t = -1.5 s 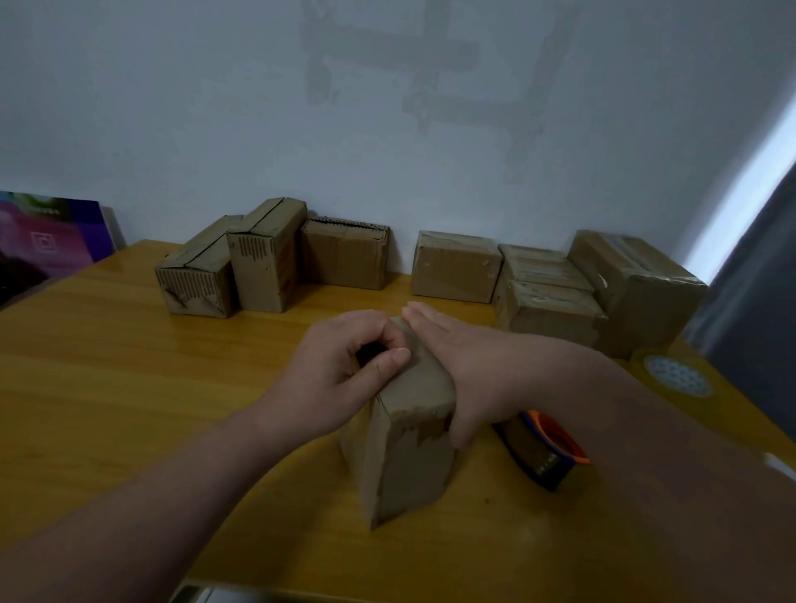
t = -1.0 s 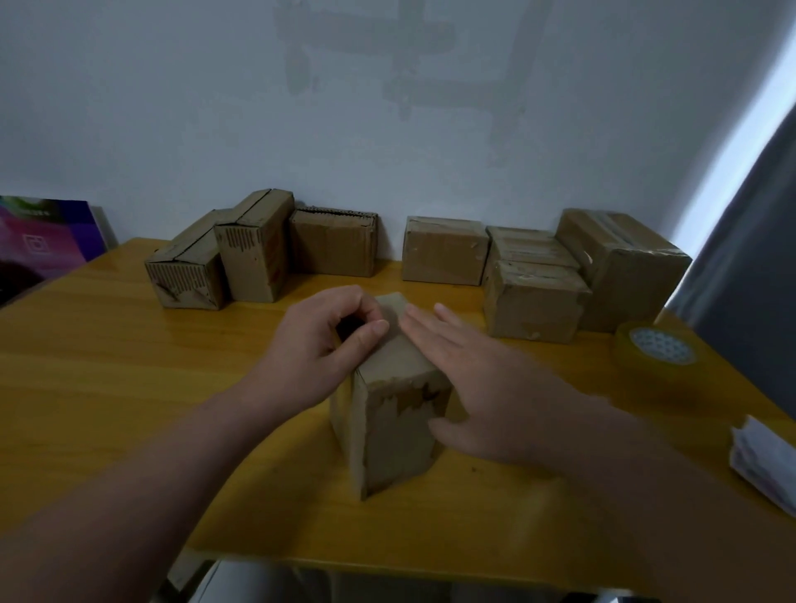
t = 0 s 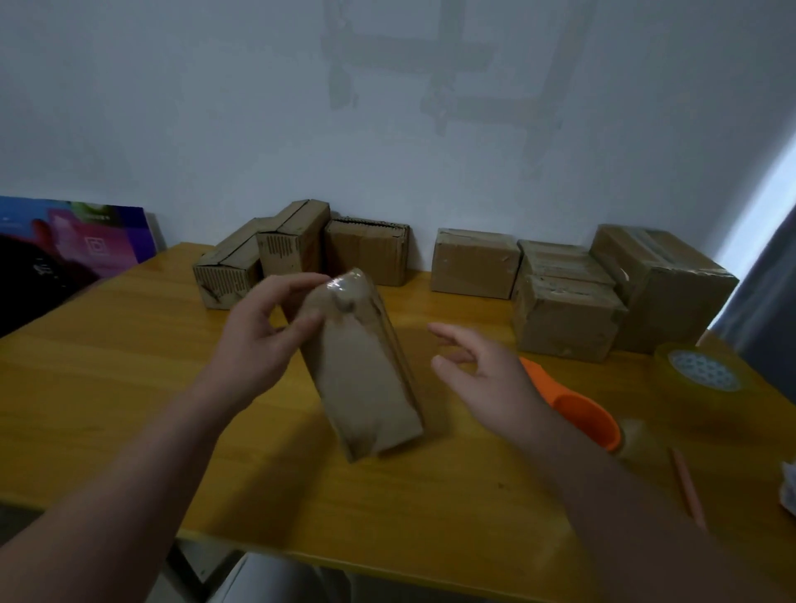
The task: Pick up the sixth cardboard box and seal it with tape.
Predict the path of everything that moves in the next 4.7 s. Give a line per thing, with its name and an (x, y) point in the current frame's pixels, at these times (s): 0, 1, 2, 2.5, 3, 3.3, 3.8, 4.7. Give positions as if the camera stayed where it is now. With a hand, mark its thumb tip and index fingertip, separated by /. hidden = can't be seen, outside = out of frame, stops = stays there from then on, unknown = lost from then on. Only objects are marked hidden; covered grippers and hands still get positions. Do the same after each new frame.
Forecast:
small cardboard box with torn surface: (357, 364) (417, 393) (419, 373) stops
orange and blue tape dispenser: (575, 414) (550, 404) (522, 353) (501, 379) (534, 395) (521, 392) (514, 398) (516, 403)
left hand: (325, 310)/(330, 278) (392, 355)/(387, 324) (426, 294)/(436, 333) (408, 351)/(408, 361) (363, 359)/(356, 372) (356, 362)/(349, 378) (361, 369)/(359, 391) (429, 424)/(434, 343)
right hand: (431, 353)/(425, 314) (548, 428)/(534, 355) (538, 404)/(530, 313) (508, 424)/(485, 330) (548, 434)/(510, 354) (529, 431)/(499, 352) (531, 444)/(500, 356) (531, 443)/(502, 356)

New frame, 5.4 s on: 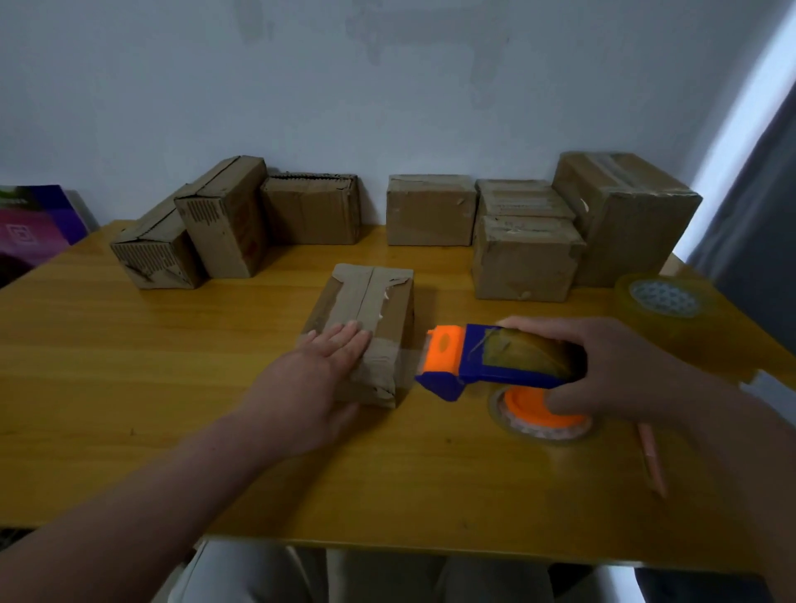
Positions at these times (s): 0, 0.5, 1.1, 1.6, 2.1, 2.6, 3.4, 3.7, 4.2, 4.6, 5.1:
small cardboard box with torn surface: (361, 334) (361, 332) (356, 334) (339, 310) (334, 372) (328, 360) (337, 358) (336, 358) (321, 361) (330, 356) (328, 360)
orange and blue tape dispenser: (512, 373) (488, 376) (483, 392) (485, 347) (453, 362) stops
left hand: (368, 392)/(376, 309) (362, 384)/(381, 308) (358, 358)/(382, 301) (321, 248)/(339, 242) (361, 258)/(359, 234) (344, 289)/(367, 285) (344, 288)/(368, 289) (344, 287)/(368, 289) (319, 273)/(325, 236) (317, 266)/(330, 233) (320, 263)/(347, 242)
right hand: (524, 402)/(487, 319) (484, 385)/(443, 327) (471, 387)/(459, 348) (505, 366)/(480, 301) (397, 312)/(391, 282) (422, 325)/(411, 290) (369, 276)/(382, 266) (372, 252)/(388, 310) (338, 275)/(345, 242) (342, 279)/(352, 244) (342, 280)/(354, 241)

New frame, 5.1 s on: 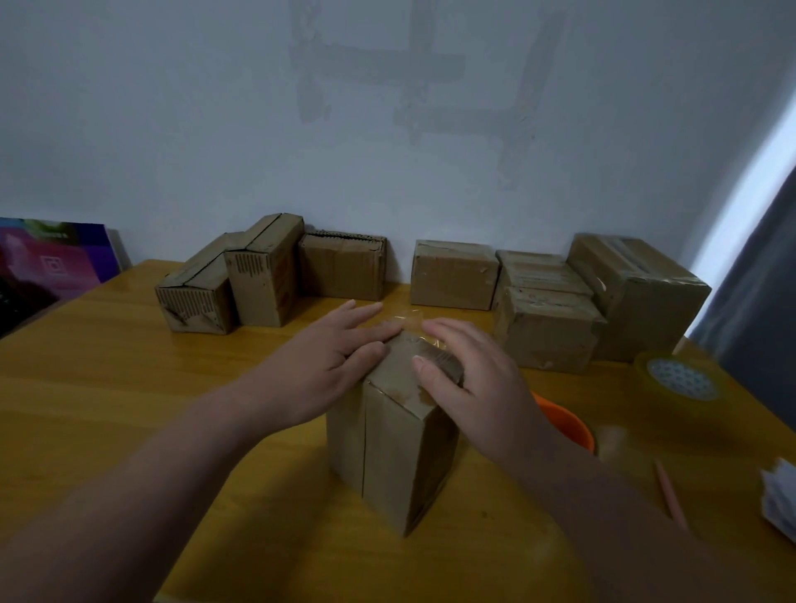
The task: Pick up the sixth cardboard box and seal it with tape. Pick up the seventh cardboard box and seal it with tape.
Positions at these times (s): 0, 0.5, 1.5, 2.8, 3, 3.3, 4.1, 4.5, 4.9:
small cardboard box with torn surface: (393, 429) (407, 428) (406, 429) (416, 434) (416, 435) (418, 434) (429, 303) (451, 304) (450, 305)
left hand: (391, 336)/(407, 314) (398, 343)/(403, 348) (393, 357)/(405, 351) (393, 355)/(411, 353) (391, 353)/(411, 352) (395, 349)/(405, 351) (308, 314)/(312, 306) (336, 291)/(339, 284) (344, 260)/(347, 245)
right hand: (411, 353)/(415, 314) (400, 304)/(425, 316) (436, 447)/(413, 322) (474, 473)/(446, 365) (485, 445)/(473, 384) (412, 471)/(458, 337) (403, 320)/(377, 274) (414, 321)/(403, 294) (410, 296)/(405, 290)

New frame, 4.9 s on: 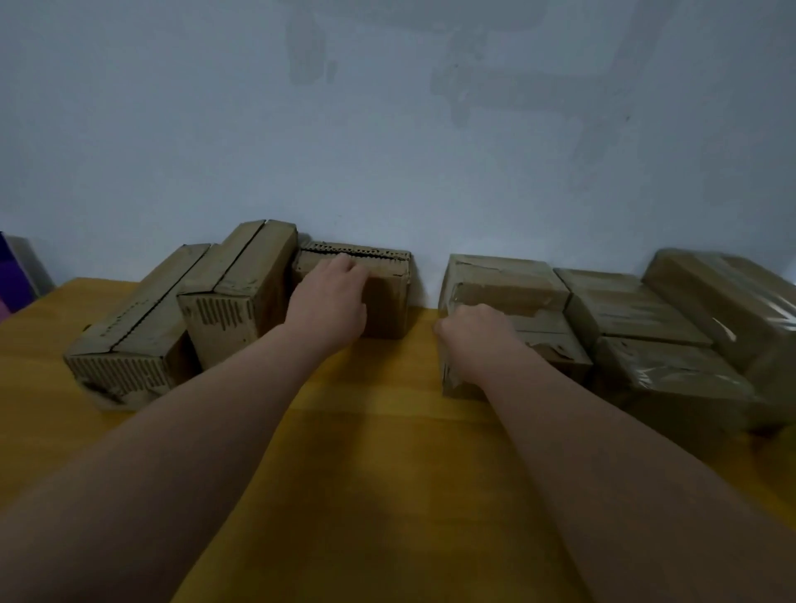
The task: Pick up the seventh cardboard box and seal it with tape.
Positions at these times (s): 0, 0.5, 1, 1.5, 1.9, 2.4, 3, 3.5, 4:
orange and blue tape dispenser: outside outside outside outside (689, 602) outside outside outside outside
cardboard box with red and white label: (357, 291) (356, 289) (355, 307) (355, 416) (395, 500) outside outside outside outside
left hand: (363, 296)/(366, 271) (357, 300)/(370, 244) (368, 314)/(369, 275) (387, 405)/(373, 352) (415, 442)/(436, 433) outside/(558, 543) outside outside outside
right hand: (461, 348)/(450, 337) (455, 334)/(445, 326) (455, 371)/(446, 325) (491, 434)/(471, 381) (657, 592)/(658, 537) outside/(745, 551) outside outside outside

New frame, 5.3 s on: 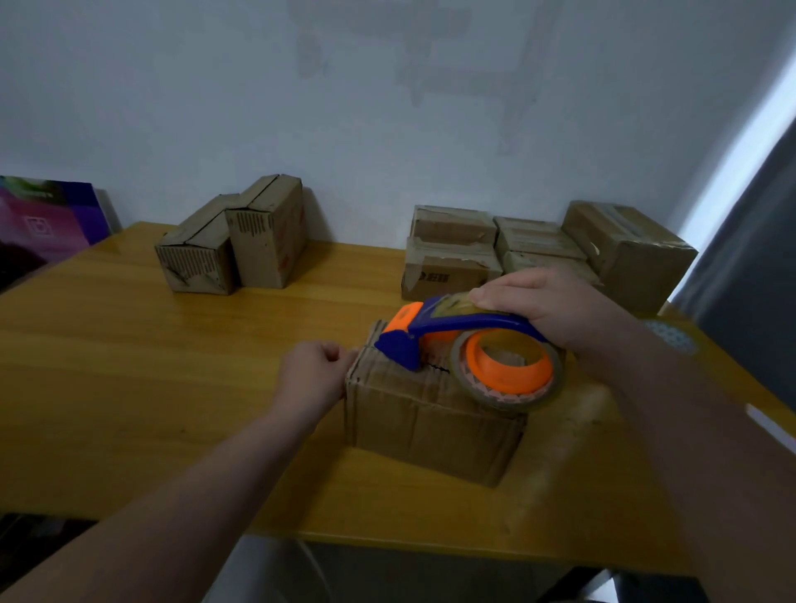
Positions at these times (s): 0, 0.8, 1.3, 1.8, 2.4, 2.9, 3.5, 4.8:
orange and blue tape dispenser: (478, 347) (483, 346) (482, 345) (562, 383) (513, 365) (575, 411) (503, 384) (534, 392)
cardboard box with red and white label: (435, 408) (439, 413) (442, 411) (441, 402) (430, 374) (441, 374) (406, 351) (404, 348)
left hand: (358, 343)/(358, 372) (409, 377)/(402, 373) (434, 413)/(424, 329) (430, 405)/(414, 309) (438, 399)/(455, 310) (459, 404)/(440, 305) (447, 385)/(454, 313) (449, 376)/(455, 308)
right hand: (465, 292)/(464, 303) (474, 287)/(468, 296) (482, 291)/(473, 298) (563, 331)/(559, 331) (529, 322)/(525, 312) (593, 374)/(584, 368) (530, 359)/(519, 349) (537, 347)/(534, 354)

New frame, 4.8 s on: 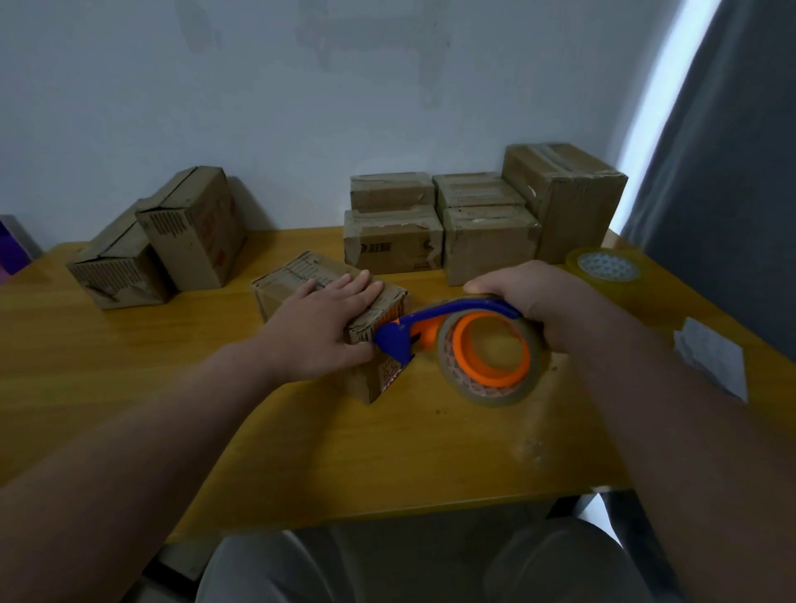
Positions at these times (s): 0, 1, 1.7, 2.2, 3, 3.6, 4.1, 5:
orange and blue tape dispenser: (470, 343) (472, 316) (433, 284) (428, 281) (466, 292) (460, 318) (446, 339) (426, 350)
cardboard box with red and white label: (332, 324) (341, 318) stops
left hand: (378, 344)/(384, 275) (369, 334)/(371, 268) (365, 328)/(379, 274) (299, 229)/(330, 269) (272, 299)/(271, 305) (288, 313)/(287, 320) (289, 325)/(291, 313) (339, 360)/(362, 274)
right hand: (463, 298)/(466, 306) (476, 312)/(477, 302) (464, 316)/(445, 254) (452, 321)/(438, 245) (491, 313)/(457, 240) (490, 342)/(457, 277) (473, 375)/(444, 312) (447, 384)/(425, 308)

